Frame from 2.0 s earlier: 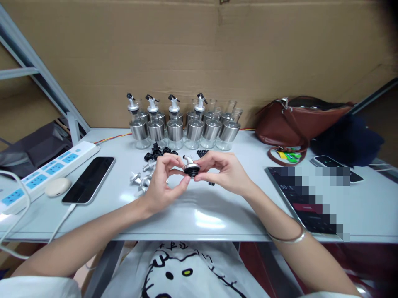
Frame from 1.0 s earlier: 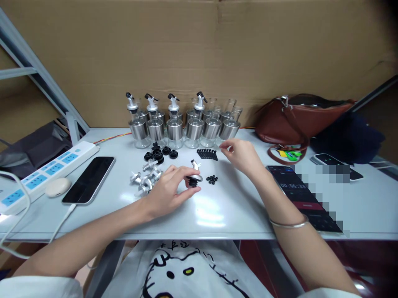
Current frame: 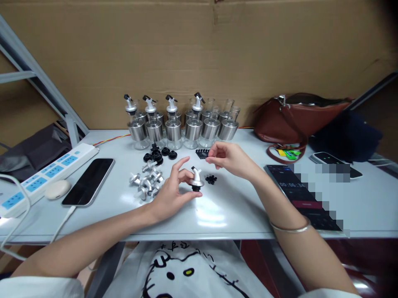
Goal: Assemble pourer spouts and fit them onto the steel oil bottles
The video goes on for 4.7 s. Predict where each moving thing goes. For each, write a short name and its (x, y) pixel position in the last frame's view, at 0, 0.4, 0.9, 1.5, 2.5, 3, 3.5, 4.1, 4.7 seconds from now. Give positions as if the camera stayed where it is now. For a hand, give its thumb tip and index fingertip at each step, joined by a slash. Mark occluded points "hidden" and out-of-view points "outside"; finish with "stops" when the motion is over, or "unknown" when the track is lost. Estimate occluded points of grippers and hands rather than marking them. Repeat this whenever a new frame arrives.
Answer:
silver pourer spout with black stopper: (197, 180) (196, 181) (196, 182) (198, 183) (201, 186) (203, 191) (203, 196) (200, 191) (200, 163)
black spout lever: (204, 156) (196, 166) (198, 167) (202, 169) (204, 173) (207, 177) (210, 183) (203, 178) (212, 148)
left hand: (198, 193)/(189, 159) (198, 193)/(190, 158) (197, 193)/(193, 161) (197, 194)/(198, 164) (200, 200)/(201, 168) (204, 207)/(206, 171) (205, 212)/(208, 175) (200, 204)/(196, 164) (193, 185)/(186, 149)
right hand: (206, 161)/(210, 159) (197, 165)/(204, 170) (198, 164)/(207, 174) (201, 167)/(209, 179) (210, 177)/(218, 191) (212, 185)/(201, 185) (215, 190)/(202, 187) (207, 184)/(198, 182) (210, 154)/(204, 157)

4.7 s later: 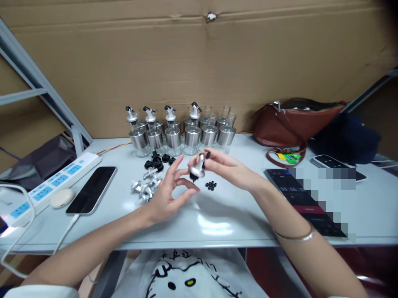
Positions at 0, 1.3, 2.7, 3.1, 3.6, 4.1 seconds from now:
silver pourer spout with black stopper: (197, 170) (222, 106) (211, 113) stops
black spout lever: (208, 155) (228, 96) (213, 105) stops
left hand: (191, 191)/(184, 156) (217, 126)/(205, 107) (214, 120)/(212, 110) (214, 122)/(213, 110) (221, 141)/(228, 119) (174, 161)/(180, 163)
right hand: (205, 160)/(201, 164) (222, 103)/(224, 90) (212, 112)/(207, 103) (212, 110)/(205, 104) (218, 106)/(211, 97) (189, 162)/(181, 164)

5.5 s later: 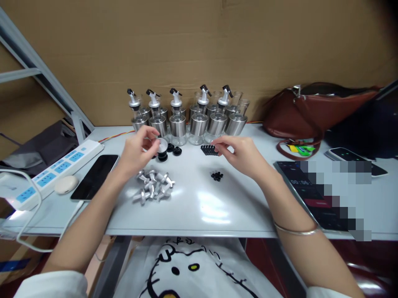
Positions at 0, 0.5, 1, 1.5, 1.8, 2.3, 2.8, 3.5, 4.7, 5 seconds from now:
silver pourer spout body: (162, 145) (191, 159) (195, 159) (198, 153) (199, 153) (197, 160) (199, 174) (203, 176) stops
pile of silver spout bodies: (154, 186) (154, 186) (154, 186) (159, 188) (163, 182) (159, 177) stops
left hand: (161, 145)/(159, 139) (189, 162)/(185, 163) (194, 176)/(192, 156) (149, 212)/(169, 177) (167, 203)/(174, 173) (194, 179)/(184, 155) (197, 185)/(196, 173) (207, 198)/(209, 180) (205, 190)/(211, 181) (205, 190)/(210, 181)
right hand: (217, 147)/(210, 148) (193, 168)/(190, 152) (197, 169)/(200, 151) (200, 163)/(204, 146) (201, 162)/(205, 145) (200, 171)/(203, 152) (202, 166)/(203, 161) (202, 165)/(208, 172) (210, 167)/(211, 170) (208, 166)/(213, 163)

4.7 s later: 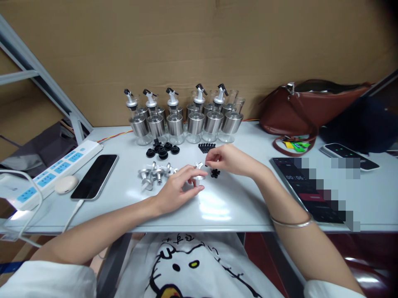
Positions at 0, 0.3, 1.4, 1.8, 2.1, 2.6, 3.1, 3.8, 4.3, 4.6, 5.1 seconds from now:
silver pourer spout body: (198, 173) (199, 173) (200, 172) (201, 175) (201, 175) (203, 180) (206, 181) (207, 180) (205, 173) (211, 153) (211, 151)
small black spout cap: (206, 163) (204, 160) (205, 162) (207, 164) (207, 164) (209, 171) (213, 176) (213, 177) hidden hidden hidden
left hand: (202, 187)/(207, 178) (202, 186)/(207, 177) (201, 187)/(211, 177) (202, 190)/(212, 179) (202, 190)/(211, 179) (202, 196)/(210, 186) (203, 201)/(214, 192) (203, 201)/(217, 187) (193, 183)/(200, 165) (149, 140)/(153, 135) (154, 142)/(156, 140)
right hand: (207, 165)/(208, 167) (204, 163)/(209, 160) (204, 168)/(202, 163) (208, 170)/(206, 163) (208, 171)/(209, 165) (210, 173)/(192, 164) (214, 178)/(201, 180) (213, 177)/(203, 181) (210, 169)/(211, 165) (217, 149)/(218, 148) (217, 147)/(217, 146)

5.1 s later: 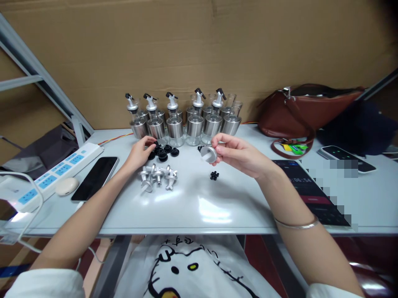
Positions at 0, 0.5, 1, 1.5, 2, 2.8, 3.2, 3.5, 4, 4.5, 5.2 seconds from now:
silver pourer spout body: (209, 154) (206, 150) (199, 158) (198, 164) (202, 172) (207, 188) (206, 190) (196, 185) (193, 176) (194, 178) (193, 181)
black ribbed stopper: (155, 146) (152, 145) (184, 157) (191, 166) (196, 175) (200, 189) (199, 191) (194, 180) (192, 174) (194, 176) (193, 181)
left hand: (154, 145)/(156, 143) (153, 143)/(149, 131) (183, 160)/(184, 153) (189, 171)/(188, 165) (191, 181)/(192, 171) (195, 195)/(195, 187) (197, 197)/(194, 189) (191, 178)/(192, 175) (194, 180)/(189, 169) (193, 179)/(190, 171) (196, 182)/(188, 173)
right hand: (215, 149)/(215, 149) (213, 146)/(216, 147) (202, 159)/(205, 157) (201, 166)/(207, 162) (203, 173)/(208, 168) (206, 193)/(214, 199) (206, 195)/(211, 200) (199, 192)/(202, 199) (193, 181)/(189, 173) (196, 181)/(189, 175) (196, 187)/(189, 182)

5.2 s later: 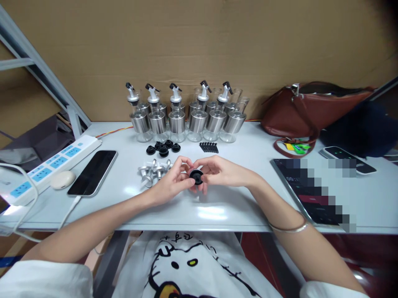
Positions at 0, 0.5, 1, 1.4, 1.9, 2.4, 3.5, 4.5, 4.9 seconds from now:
silver pourer spout body: (197, 178) (196, 178) (196, 176) (194, 176) (193, 179) (189, 174) (196, 165) (197, 172) (200, 177)
small black spout cap: hidden hidden hidden hidden hidden hidden (193, 155) (195, 161) (197, 165)
black ribbed stopper: (196, 177) (195, 176) (195, 175) (193, 175) (192, 178) (189, 173) (196, 175) (195, 181) (197, 186)
black spout lever: (216, 147) (216, 147) (216, 147) (216, 147) (216, 147) (216, 147) (216, 147) (216, 147) (223, 156)
left hand: (199, 179)/(191, 169) (198, 180)/(190, 169) (198, 176)/(191, 167) (197, 183)/(189, 169) (193, 186)/(185, 173) (190, 180)/(182, 171) (197, 181)/(198, 169) (199, 185)/(204, 176) (201, 189)/(204, 181)
right hand: (199, 184)/(191, 179) (196, 184)/(189, 178) (197, 183)/(189, 176) (197, 182)/(187, 176) (197, 184)/(187, 180) (193, 183)/(187, 173) (201, 170)/(205, 161) (223, 159)/(216, 160) (228, 159)/(228, 161)

